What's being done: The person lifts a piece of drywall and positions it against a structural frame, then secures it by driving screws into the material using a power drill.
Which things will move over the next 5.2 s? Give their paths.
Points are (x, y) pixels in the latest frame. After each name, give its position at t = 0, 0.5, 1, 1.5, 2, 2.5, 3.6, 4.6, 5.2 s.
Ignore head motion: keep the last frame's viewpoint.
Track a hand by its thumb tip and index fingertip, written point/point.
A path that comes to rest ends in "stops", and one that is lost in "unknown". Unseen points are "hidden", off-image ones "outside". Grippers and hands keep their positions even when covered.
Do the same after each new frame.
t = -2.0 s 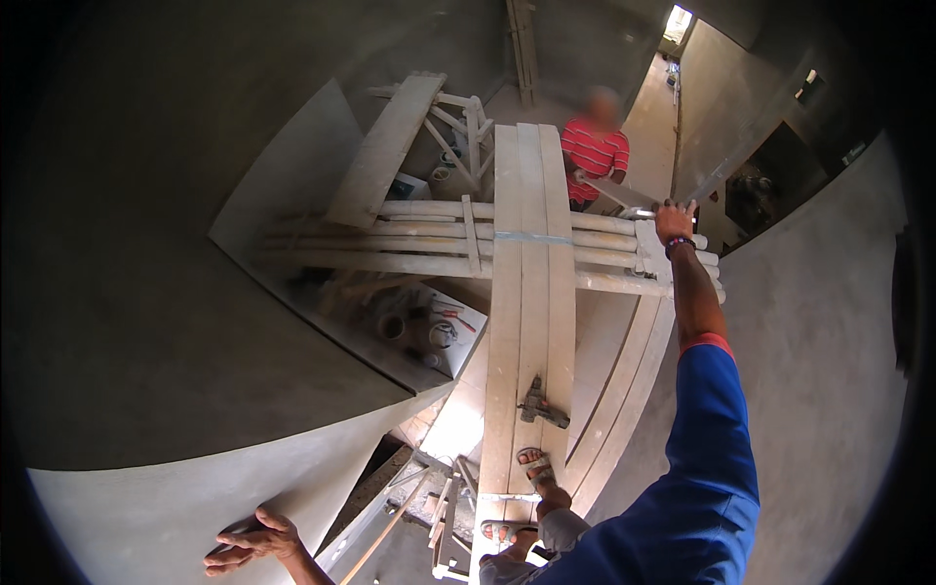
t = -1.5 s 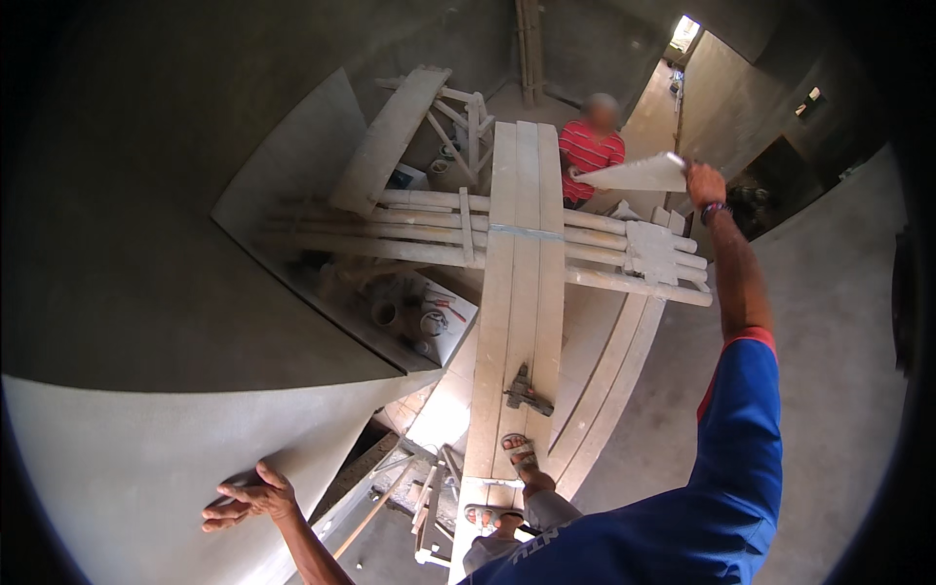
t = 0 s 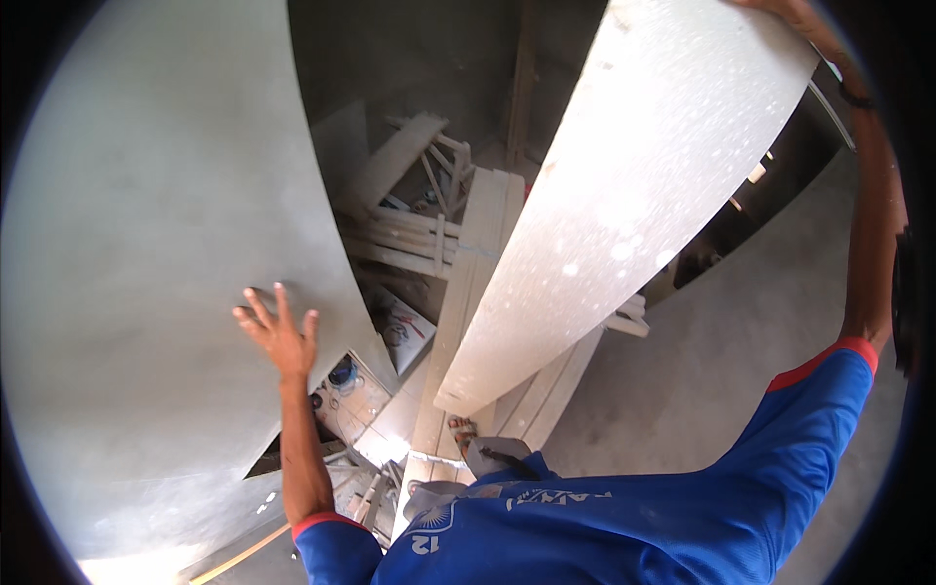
long drywall strip: (622, 197) (524, 151) (279, 223) (204, 492) outside outside hidden hidden hidden
left hand: (314, 311)/(282, 285) (428, 333)/(420, 325) (294, 423)/(287, 393) (250, 581)/(225, 543) outside outside unknown

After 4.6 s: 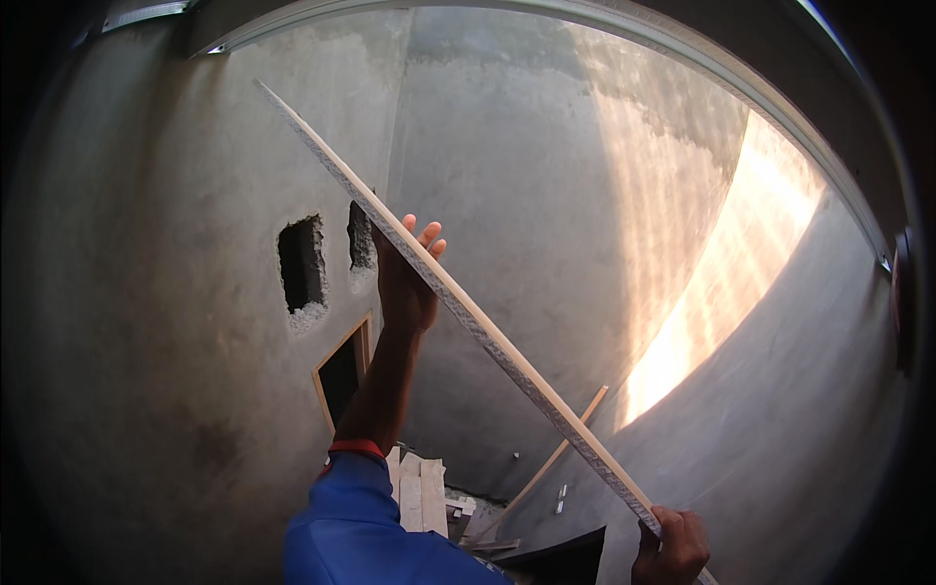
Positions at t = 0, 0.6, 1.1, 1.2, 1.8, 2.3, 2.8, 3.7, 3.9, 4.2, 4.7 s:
long drywall strip: (461, 304) (540, 159) (585, 46) (589, 40) (709, 137) (682, 96) (656, 61) (671, 53) (649, 49) (650, 57) (602, 37)
left hand: (390, 242)/(393, 217) (341, 108)/(355, 87) (363, 38)/(347, 35) (357, 35)/(338, 30) (322, 47)/(369, 17) (333, 46)/(374, 24) (340, 25)/(377, 6) (360, 13)/outside (358, 17)/outside (370, 15)/(389, 1) outside
right hand: (653, 523)/(659, 507) (787, 356)/(797, 341) (823, 170)/(829, 139) (805, 151)/(810, 121) (775, 172)/(777, 163) (760, 117)/(747, 109) (737, 84)/(728, 70) (731, 85)/(758, 43) (726, 83)/(752, 35) (731, 90)/(753, 40) (740, 97)/(760, 58)

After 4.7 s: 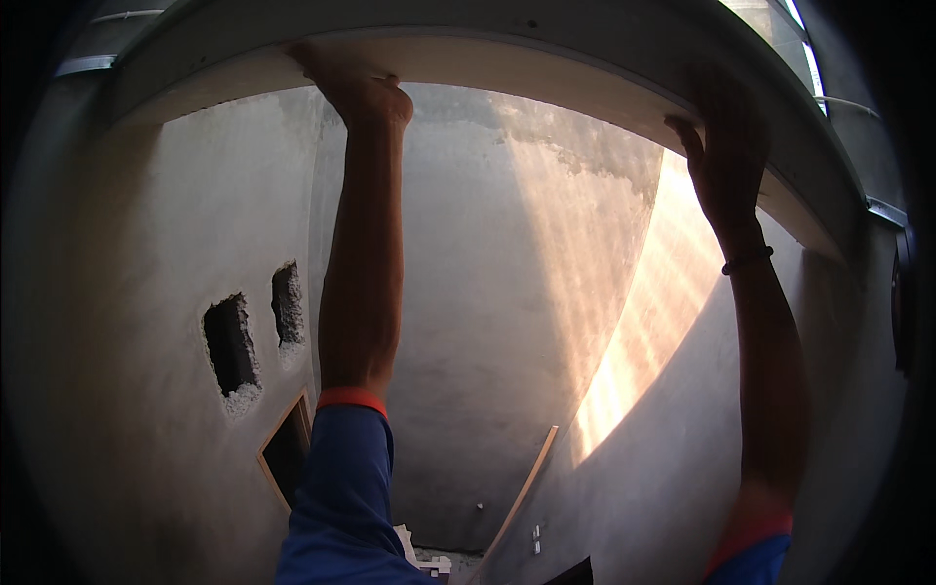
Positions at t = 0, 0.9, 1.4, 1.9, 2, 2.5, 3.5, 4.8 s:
long drywall strip: (534, 70) (492, 67) (506, 62) (512, 55) (515, 63) (534, 71) (577, 81) (684, 140)
left hand: (301, 38)/(312, 36) (324, 5)/(307, 60) (338, 2)/(303, 51) (322, 22)/(307, 58) (319, 17)/(307, 58) (331, 8)/(311, 35) (396, 71)/(362, 49) (652, 126)/(622, 85)
right hand: (674, 117)/(696, 75) (687, 113)/(699, 75) (681, 114)/(700, 79) (680, 118)/(698, 78) (677, 119)/(695, 78) (672, 121)/(697, 83) (667, 114)/(693, 64) (830, 284)/(847, 256)

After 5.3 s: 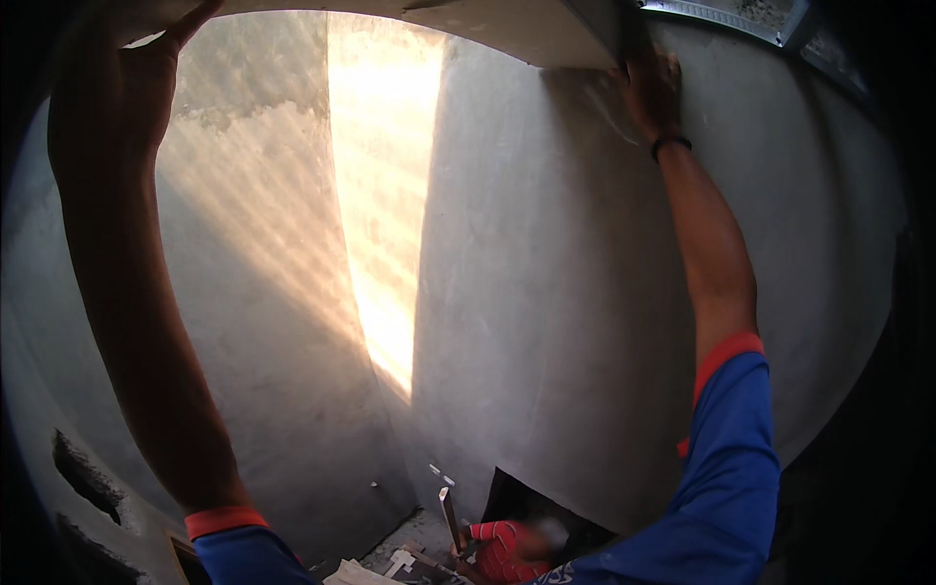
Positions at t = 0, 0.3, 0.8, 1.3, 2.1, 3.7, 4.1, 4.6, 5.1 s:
long drywall strip: (439, 13) (533, 36) (532, 57) (541, 53) outside hidden hidden hidden hidden
right hand: (614, 68)/(628, 52) (610, 68)/(621, 58) (612, 67)/(622, 61) (615, 65)/(621, 62) (507, 20)/outside outside outside outside outside

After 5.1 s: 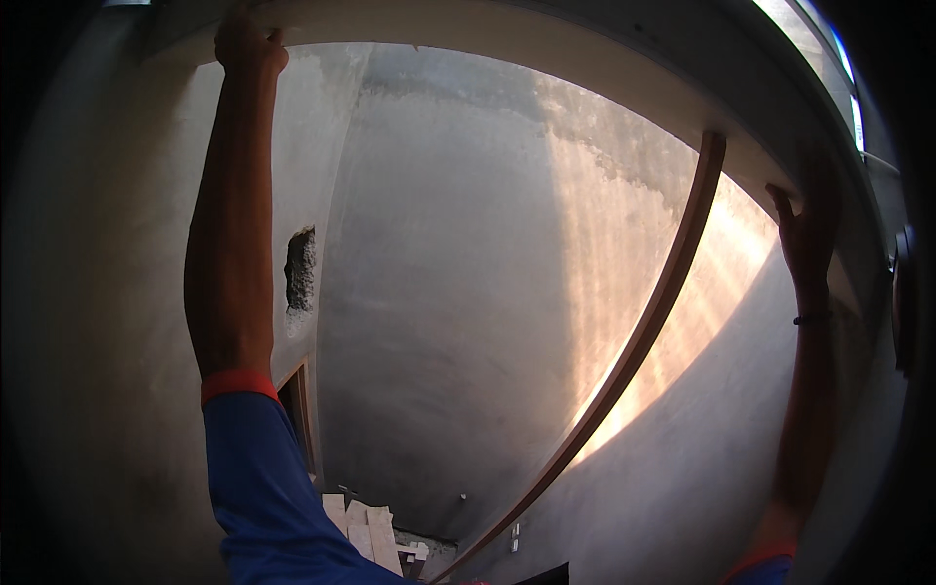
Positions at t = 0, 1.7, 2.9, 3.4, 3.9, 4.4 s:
left hand: (277, 7)/(247, 1) (563, 416)/(585, 377) outside outside outside outside
right hand: (780, 181)/(799, 145) outside outside outside outside outside

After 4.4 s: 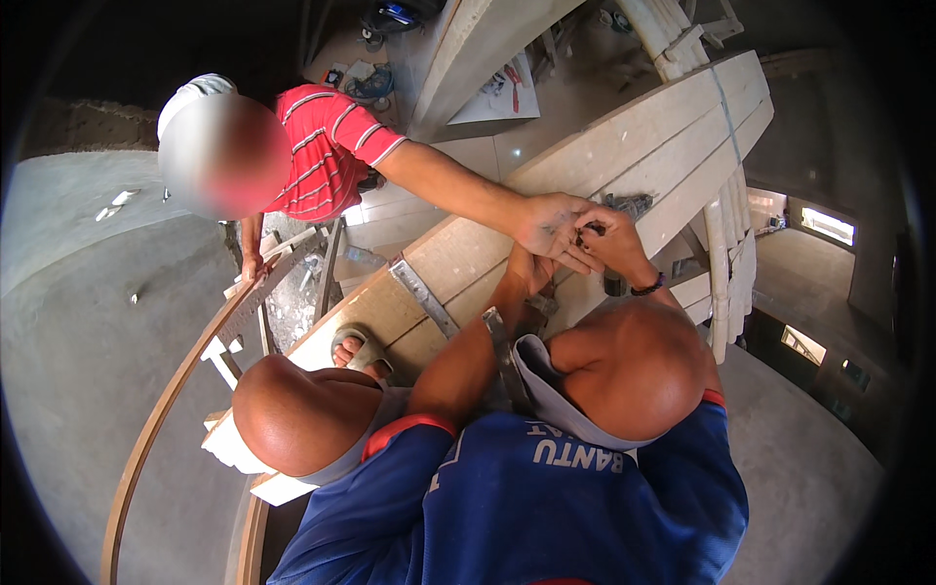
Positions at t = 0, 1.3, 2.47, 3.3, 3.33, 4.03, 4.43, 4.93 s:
handful of black screws: (589, 231) (547, 257) (541, 252) (543, 242) (543, 242) (563, 244) (567, 236) hidden
left hand: (579, 211)/(603, 230) (548, 216)/(573, 229) (536, 220)/(547, 234) (537, 213)/(546, 229) (538, 213)/(547, 229) (573, 230)/(577, 243) (572, 226)/(574, 235) (559, 212)/(561, 221)
right hand: (585, 231)/(578, 227) (575, 236)/(569, 220) (546, 260)/(545, 244) (557, 247)/(554, 243) (558, 245)/(555, 241) (579, 237)/(578, 220) (581, 230)/(584, 215) (598, 248)/(632, 223)

